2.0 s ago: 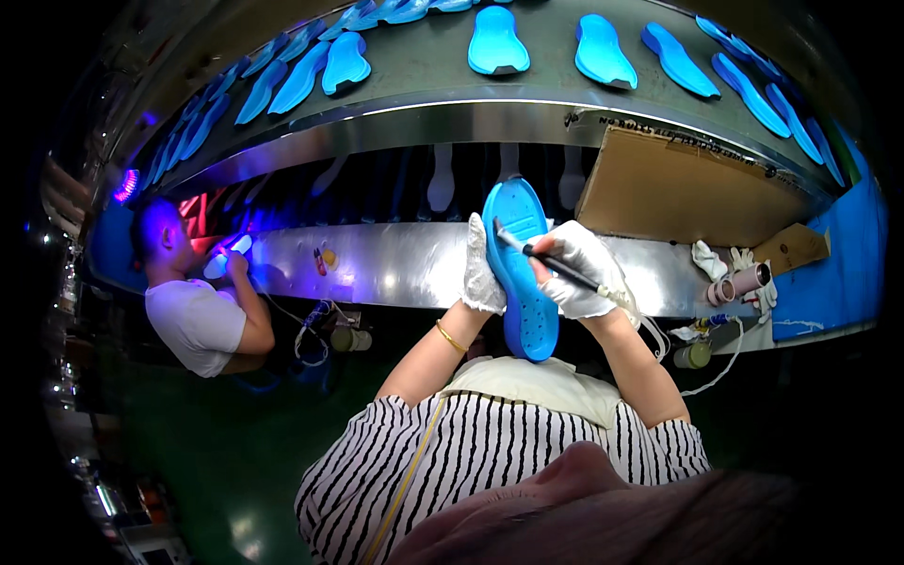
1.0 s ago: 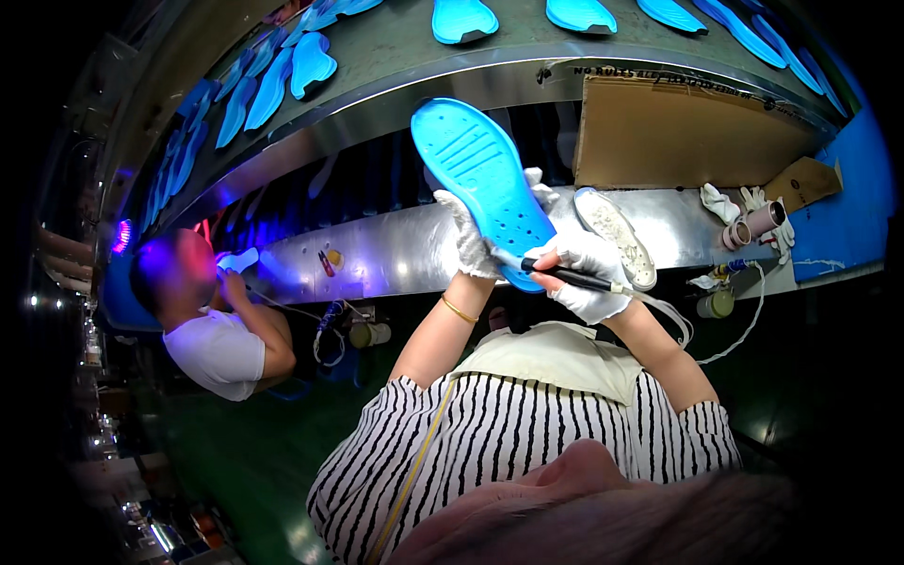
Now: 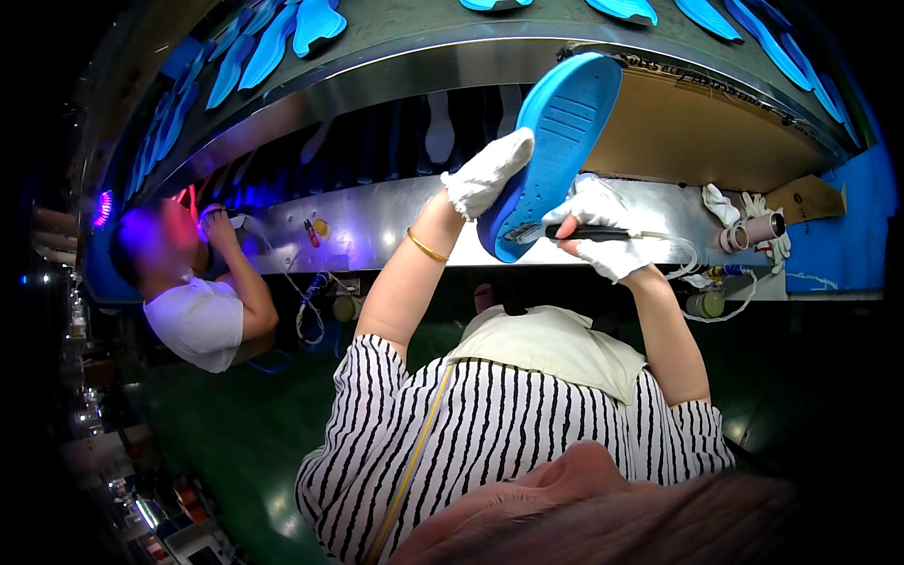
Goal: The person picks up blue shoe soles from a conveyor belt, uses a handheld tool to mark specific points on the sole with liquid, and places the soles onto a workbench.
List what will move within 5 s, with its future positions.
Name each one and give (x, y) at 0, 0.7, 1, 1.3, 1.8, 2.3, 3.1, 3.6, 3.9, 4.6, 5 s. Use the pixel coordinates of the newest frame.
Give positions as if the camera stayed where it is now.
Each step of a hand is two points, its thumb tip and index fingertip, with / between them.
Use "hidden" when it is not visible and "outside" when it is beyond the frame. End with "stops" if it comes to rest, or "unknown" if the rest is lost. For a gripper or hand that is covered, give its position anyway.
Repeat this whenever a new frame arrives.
black-handled applicator brush with tube: (576, 232) (582, 213) (613, 199) (606, 204) (609, 209) (574, 250) (603, 212) (564, 248) (575, 243) (577, 234) (593, 229)
blue shoe sole: (552, 155) (535, 168) (485, 103) (507, 206) (556, 214) (553, 194) (546, 157) (533, 122) (533, 119) (563, 132) (582, 177)
left hand: (529, 139)/(554, 142) (540, 128)/(549, 141) (432, 108)/(487, 91) (470, 154)/(529, 160) (504, 157)/(563, 160) unknown
right hand: (558, 251)/(559, 241) (570, 226)/(569, 221) (591, 211)/(601, 199) (588, 200)/(602, 192) (580, 207)/(593, 196) (554, 251)/(563, 240) (580, 215)/(588, 209) (547, 252)/(553, 241) (557, 248)/(562, 239) (562, 243)/(567, 237) (566, 246)/(569, 235)

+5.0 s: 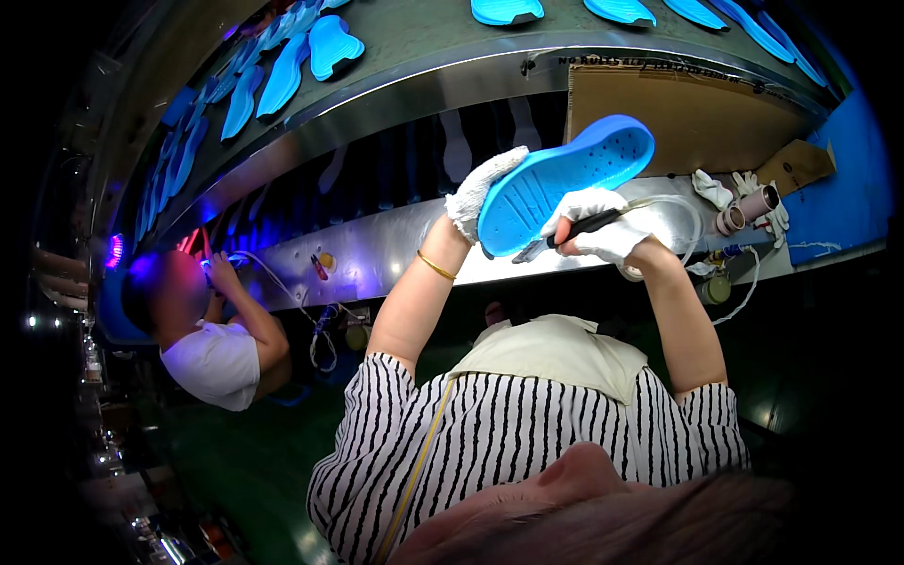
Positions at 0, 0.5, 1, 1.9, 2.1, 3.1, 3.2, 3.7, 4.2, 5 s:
black-handled applicator brush with tube: (578, 229) (588, 227) (563, 267) (574, 216) (598, 188) (640, 208) (642, 204) (591, 190) (600, 179) (558, 161)
blue shoe sole: (561, 181) (568, 199) (535, 163) (540, 177) (547, 184) (484, 3) stops
blue shoe sole: (333, 47) (333, 47) (333, 47) (333, 47) (333, 47) (333, 47) (333, 47) (333, 47) (301, 72) (493, 207)
left hand: (515, 149)/(543, 163) (545, 163)/(561, 187) (484, 160)/(546, 158) (494, 179)/(549, 174) (496, 184)/(546, 177) (478, 41)/(477, 19) (477, 39)/(475, 18) (356, 75)/(335, 56) (305, 80)/(296, 72) (425, 160)/(486, 143)
right hand: (554, 249)/(555, 238) (577, 244)/(577, 241) (541, 267)/(542, 253) (558, 207)/(558, 201) (574, 188)/(576, 175) (621, 210)/(624, 198) (620, 210)/(626, 195) (575, 195)/(577, 182) (588, 186)/(591, 172) (544, 162)/(555, 149)

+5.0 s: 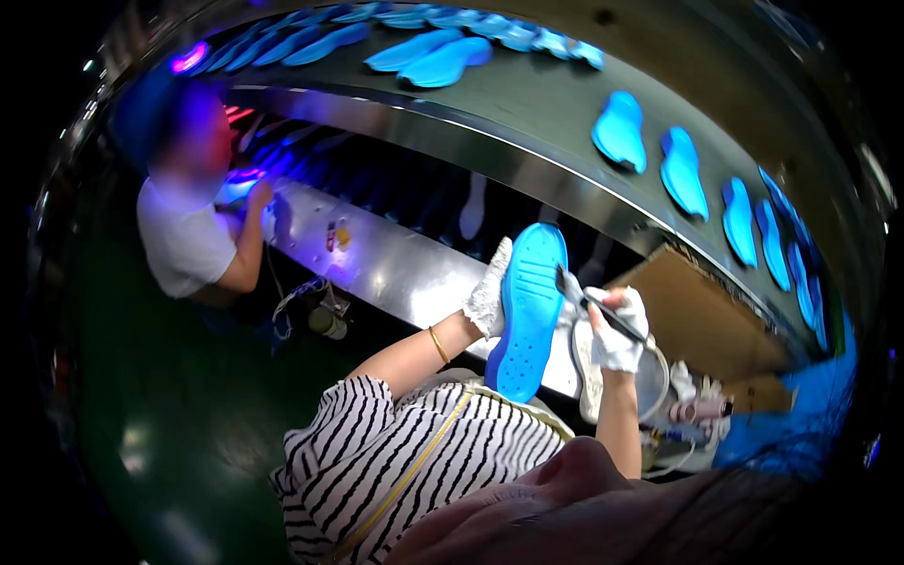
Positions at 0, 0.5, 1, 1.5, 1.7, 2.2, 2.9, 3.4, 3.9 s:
black-handled applicator brush with tube: (605, 311) (608, 321) (575, 347) (591, 356) (574, 358) (596, 359) (573, 361) (581, 359) (599, 361)
blue shoe sole: (528, 311) (557, 326) (550, 316) (561, 298) (563, 276) (558, 243) (603, 299) (577, 304) (577, 288)
left hand: (502, 236)/(555, 257) (535, 264)/(577, 279) (537, 242)/(586, 275) (535, 269)/(576, 295) (517, 246)/(590, 279) (495, 232)/(591, 242) (601, 290)/(600, 283) (608, 282)/(596, 289) (600, 256)/(592, 267)
right hand: (594, 305)/(609, 300) (589, 309)/(604, 304) (558, 339)/(572, 335) (576, 347)/(582, 346) (557, 351)/(566, 345) (573, 356)/(582, 352) (554, 364)/(561, 360) (560, 365)/(565, 362) (581, 363)/(588, 361)

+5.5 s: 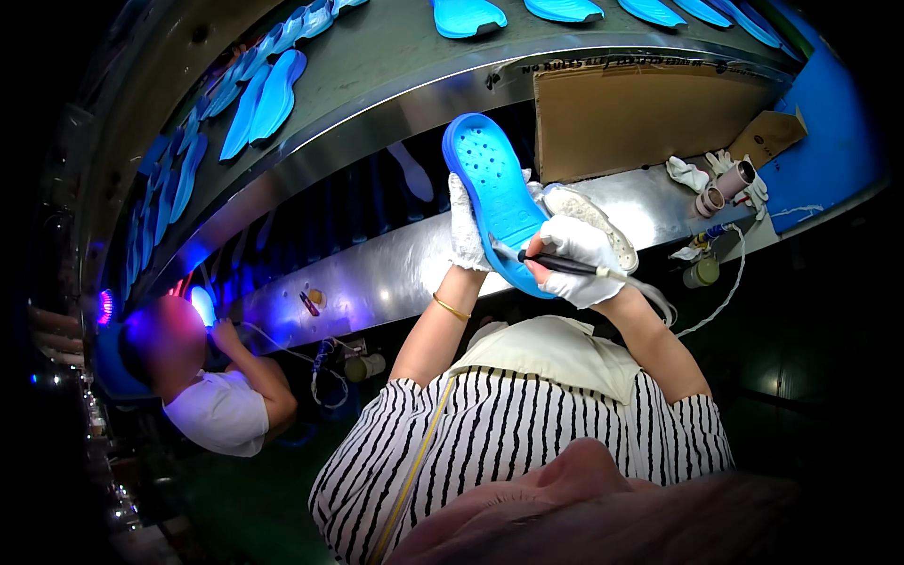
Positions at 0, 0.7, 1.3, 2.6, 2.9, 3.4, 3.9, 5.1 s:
black-handled applicator brush with tube: (554, 261) (587, 227) (566, 240) (558, 235) (565, 225) (559, 255) (557, 251) (590, 257)
blue shoe sole: (500, 203) (509, 177) (486, 145) (549, 183) (552, 191) (517, 153) (523, 171) (518, 184)
left hand: (446, 174)/(510, 160) (445, 191)/(521, 159) (417, 177)/(504, 135) (510, 149)/(534, 167) (523, 154)/(545, 174) (462, 148)/(534, 143) (470, 173)/(536, 167) (470, 180)/(526, 176)
right hand: (533, 265)/(536, 251) (559, 229)/(568, 223) (535, 257)/(540, 251) (546, 253)/(542, 250) (552, 240)/(552, 239) (533, 264)/(536, 255) (534, 253)/(535, 249) (588, 266)/(582, 261)

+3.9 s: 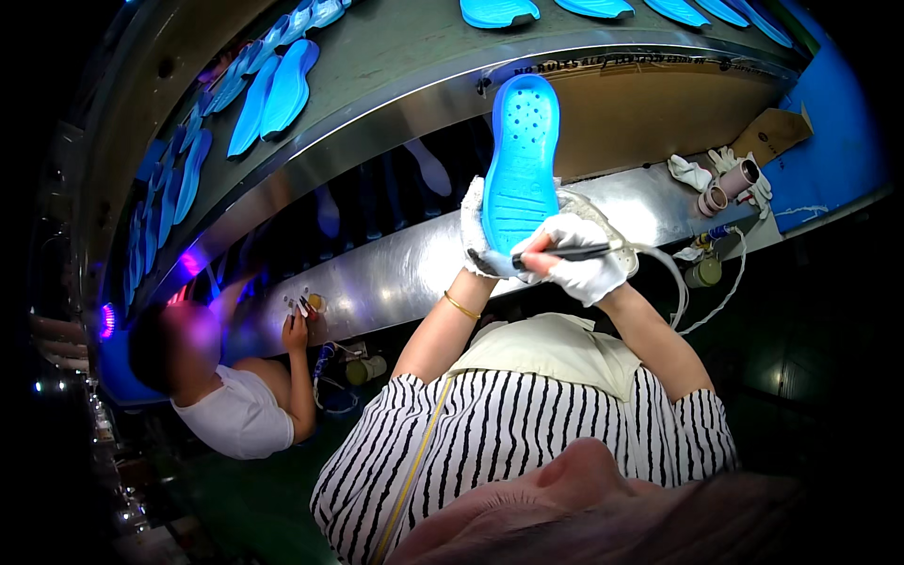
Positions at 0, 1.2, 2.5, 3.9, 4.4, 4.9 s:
black-handled applicator brush with tube: (554, 256) (587, 261) (609, 210) (563, 226) (558, 239) (551, 231)
blue shoe sole: (521, 172) (516, 186) (359, 39) stops
blue shoe sole: (290, 88) (290, 88) (290, 88) (300, 81) (281, 97) (240, 128)
left hand: (468, 177)/(535, 169) (467, 183)/(524, 178) (452, 74)/(448, 48) (302, 125)/(293, 96) (292, 132)/(290, 113) (259, 154)/(253, 138)
right hand: (531, 257)/(532, 253) (585, 270)/(579, 266) (585, 214)/(593, 199) (547, 230)/(555, 213) (538, 240)/(543, 225) (533, 235)/(537, 218)

